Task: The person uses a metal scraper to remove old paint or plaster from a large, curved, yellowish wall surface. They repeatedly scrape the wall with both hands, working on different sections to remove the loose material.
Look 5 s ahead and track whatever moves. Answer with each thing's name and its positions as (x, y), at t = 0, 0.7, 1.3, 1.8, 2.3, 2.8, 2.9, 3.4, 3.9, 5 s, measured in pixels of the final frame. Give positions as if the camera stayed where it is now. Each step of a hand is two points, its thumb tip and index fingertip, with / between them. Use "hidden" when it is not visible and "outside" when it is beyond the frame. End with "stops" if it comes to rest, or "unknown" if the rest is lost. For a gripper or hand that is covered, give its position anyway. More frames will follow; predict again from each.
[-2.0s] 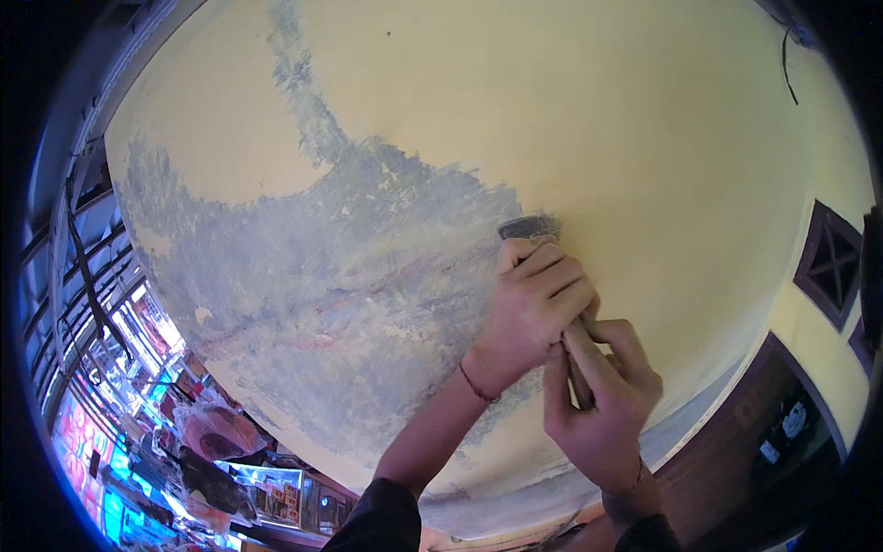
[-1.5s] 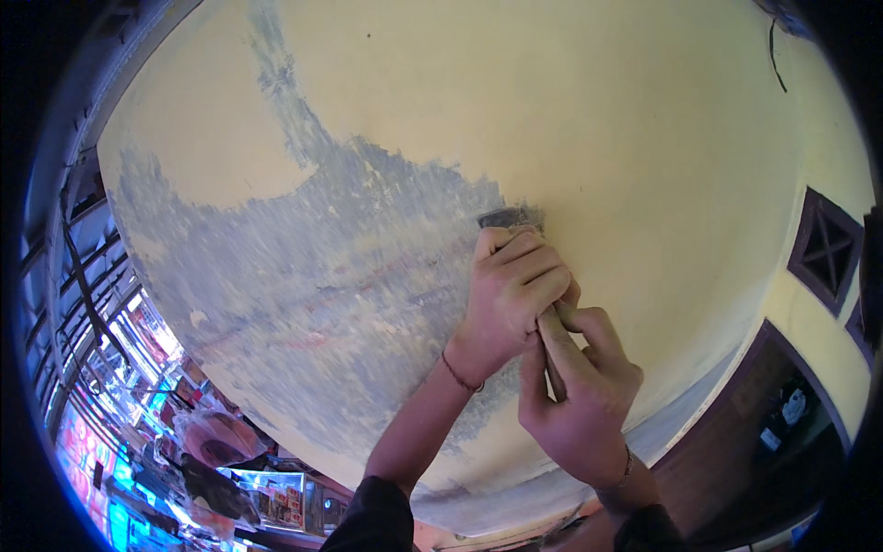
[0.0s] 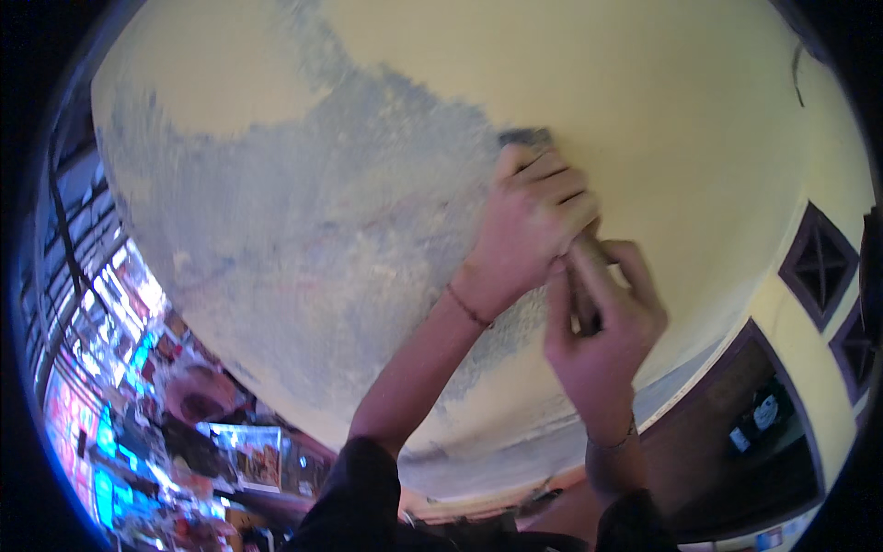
metal scraper with wooden handle: (555, 225) (542, 376) (512, 377) (488, 418) (507, 451) (509, 463) (511, 460) (508, 459) (506, 464) (489, 467)
left hand: (593, 241)/(572, 234) (479, 393)/(474, 363) (468, 448)/(458, 426) (486, 473)/(488, 470) (385, 489)/(382, 482) (391, 537)/(389, 535) (373, 523)/(372, 522) (352, 505)/(351, 497) (388, 488)/(389, 479) (452, 487)/(452, 478)
right hand: (563, 271)/(565, 237) (545, 389)/(555, 365) (508, 395)/(520, 371) (493, 432)/(494, 410) (519, 459)/(513, 445) (519, 473)/(513, 459) (521, 469)/(516, 456) (517, 470)/(516, 456) (512, 478)/(509, 468) (496, 473)/(495, 467)

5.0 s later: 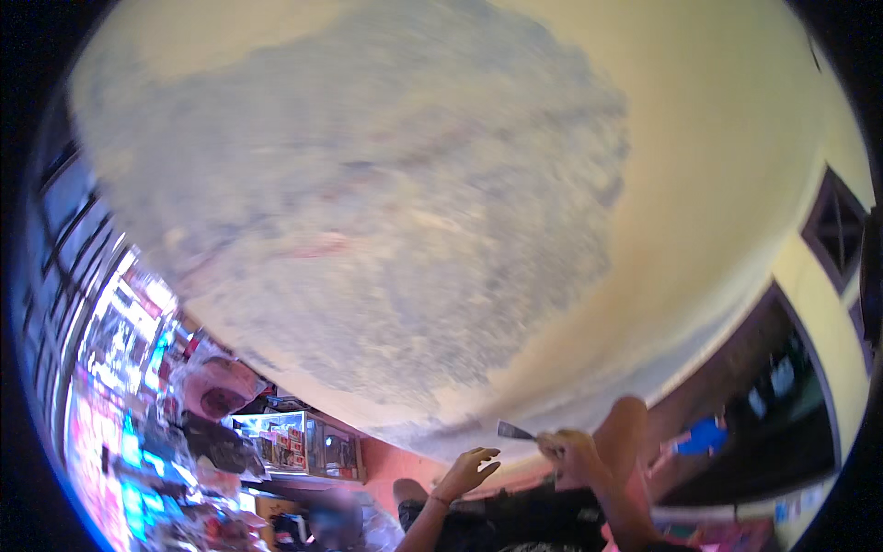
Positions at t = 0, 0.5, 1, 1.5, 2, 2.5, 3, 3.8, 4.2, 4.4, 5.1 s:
metal scraper with wooden handle: (534, 439) (509, 240) (411, 124) (368, 129) (380, 138) (338, 123) (435, 76) (387, 51) (399, 64) (407, 80) (428, 113)
left hand: (497, 464)/(496, 454) (448, 298)/(466, 254) (394, 110)/(397, 47) (367, 105)/(365, 48) (367, 99)/(365, 43) (335, 90)/(328, 40) (422, 67)/(433, 9) (383, 41)/outside (396, 60)/(396, 3) (408, 91)/(399, 27) (438, 126)/(417, 71)
right hand: (542, 445)/(541, 438) (535, 329)/(557, 249) (399, 221)/(404, 96) (388, 214)/(364, 103) (380, 209)/(361, 97) (366, 198)/(339, 100) (469, 126)/(437, 56) (419, 98)/(392, 45) (432, 114)/(399, 55) (448, 146)/(413, 79) (417, 158)/(380, 59)

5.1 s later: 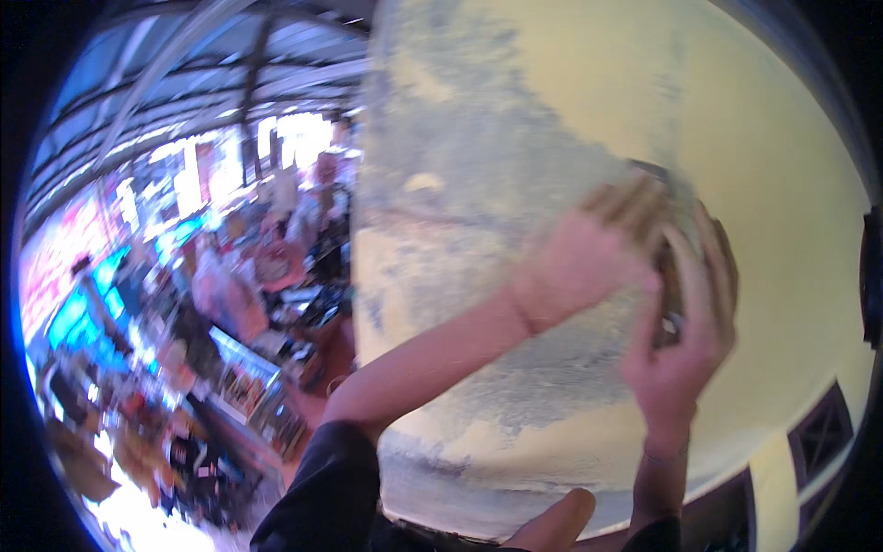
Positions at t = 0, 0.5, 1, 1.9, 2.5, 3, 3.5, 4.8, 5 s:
metal scraper with wooden handle: (662, 248) (672, 229) (617, 265) (618, 245) (618, 240) (672, 220) (686, 169) hidden hidden
left hand: (645, 250)/(654, 215) (658, 239)/(661, 206) (620, 252)/(620, 234) (624, 215)/(629, 191) (603, 223)/(616, 181) (582, 174)/(586, 101) (642, 179)/(682, 115) unknown
right hand: (668, 273)/(680, 223) (653, 273)/(711, 194) (594, 322)/(668, 244) (607, 278)/(631, 244) (612, 289)/(625, 254) (677, 263)/(684, 221) (692, 199)/(701, 165) (754, 64)/(757, 61) (755, 60)/(758, 64)

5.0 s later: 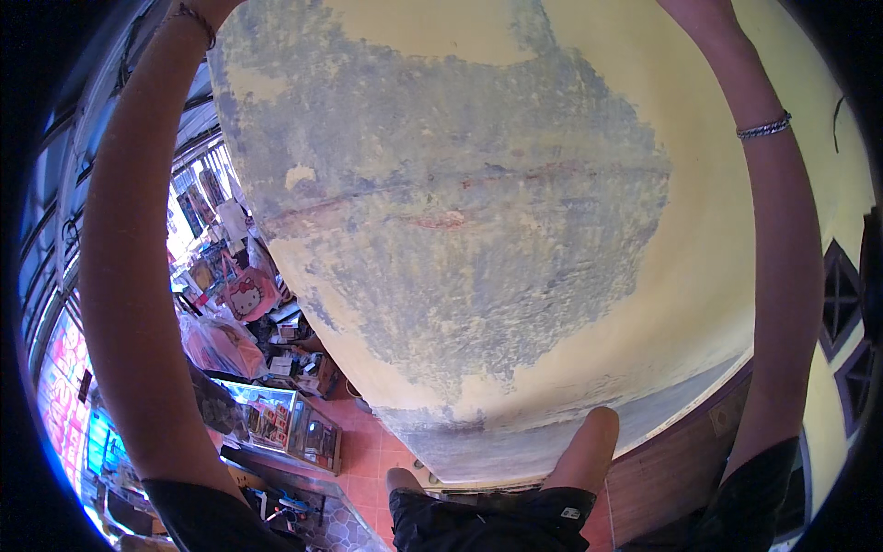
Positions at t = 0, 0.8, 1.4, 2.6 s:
metal scraper with wooden handle: hidden hidden (574, 84) (552, 108)
right hand: outside outside (592, 131)/(580, 84) (574, 162)/(583, 154)

